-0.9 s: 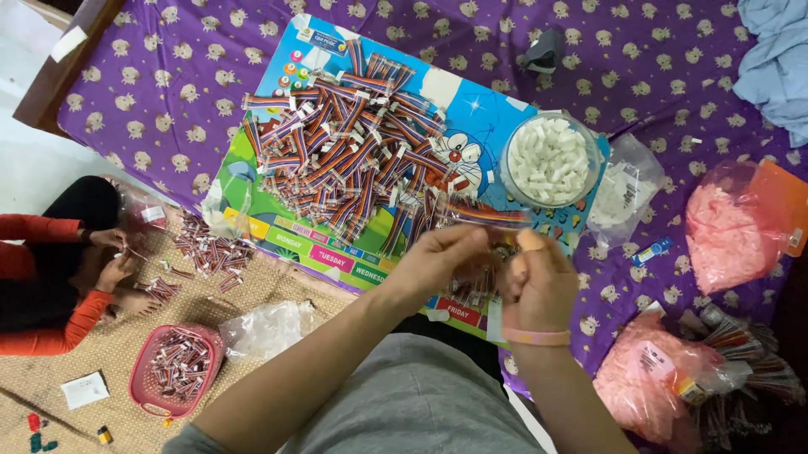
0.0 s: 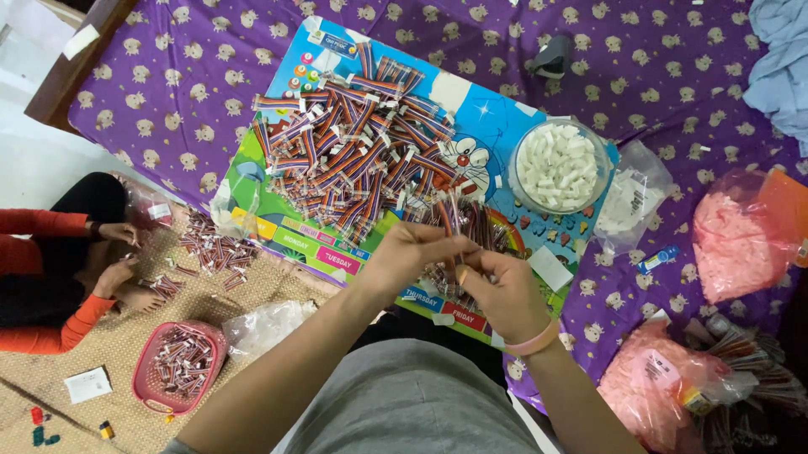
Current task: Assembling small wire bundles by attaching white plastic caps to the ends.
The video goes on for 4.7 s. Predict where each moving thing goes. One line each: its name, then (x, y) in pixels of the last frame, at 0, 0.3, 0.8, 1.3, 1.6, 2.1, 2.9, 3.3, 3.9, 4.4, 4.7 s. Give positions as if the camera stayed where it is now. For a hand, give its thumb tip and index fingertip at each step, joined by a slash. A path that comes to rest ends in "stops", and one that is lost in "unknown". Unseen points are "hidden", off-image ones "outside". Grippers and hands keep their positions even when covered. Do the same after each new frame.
striped multicolor wire bundle: (453, 233) (447, 234) (441, 257) (435, 283) (438, 276) (447, 255) (441, 263) (376, 247) (359, 260) stops
white plastic connector cap: hidden hidden hidden hidden hidden hidden (442, 232) (395, 213) (375, 227) stops
handful of white plastic caps: hidden hidden hidden hidden hidden hidden (475, 278) hidden hidden hidden (500, 182)
left hand: (466, 241)/(471, 247) (470, 244)/(473, 251) (440, 221)/(457, 227) (463, 255)/(468, 274) (463, 254)/(462, 272) (443, 249)/(447, 261) (442, 270)/(452, 277) (390, 226)/(404, 233) (373, 237)/(387, 245) stops
right hand: (458, 268)/(454, 278) (459, 269)/(458, 286) (450, 280)/(441, 281) (458, 233)/(438, 233) (451, 229)/(449, 232) (467, 220)/(446, 223) (462, 264)/(440, 246) (469, 219)/(463, 215) (416, 217)/(421, 209) (411, 216)/(417, 215) (502, 167)/(494, 163)

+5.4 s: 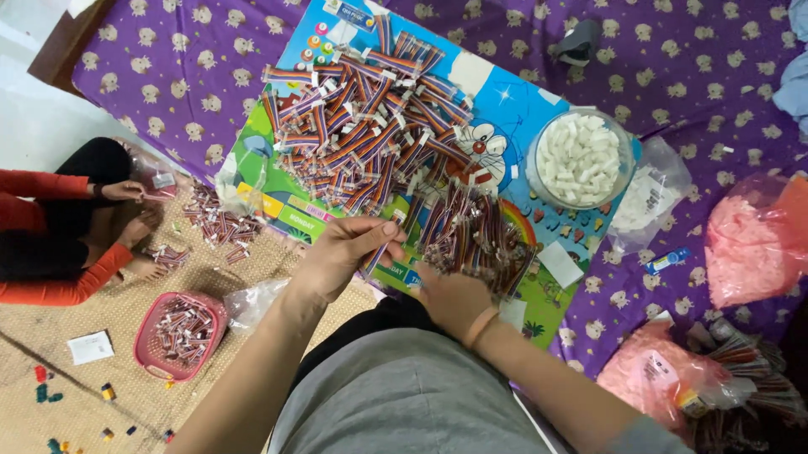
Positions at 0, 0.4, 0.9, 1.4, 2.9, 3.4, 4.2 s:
striped multicolor wire bundle: (380, 248) (371, 261) (366, 267) (419, 268) (422, 262) (418, 271) (429, 265)
white plastic connector cap: (399, 216) (391, 226) (386, 232) (451, 245) (455, 254) (457, 261) (457, 263)
left hand: (397, 224)/(407, 233) (389, 236)/(400, 244) (383, 241)/(395, 250) (445, 253)/(452, 263) (447, 269)/(455, 279) (446, 274)/(444, 285) (445, 270)/(440, 280)
right hand: (418, 294)/(421, 268) (414, 289)/(421, 258) (420, 285)/(426, 263) (460, 249)/(450, 258) (457, 260)/(444, 248) (466, 265)/(454, 248) (465, 267)/(459, 255)

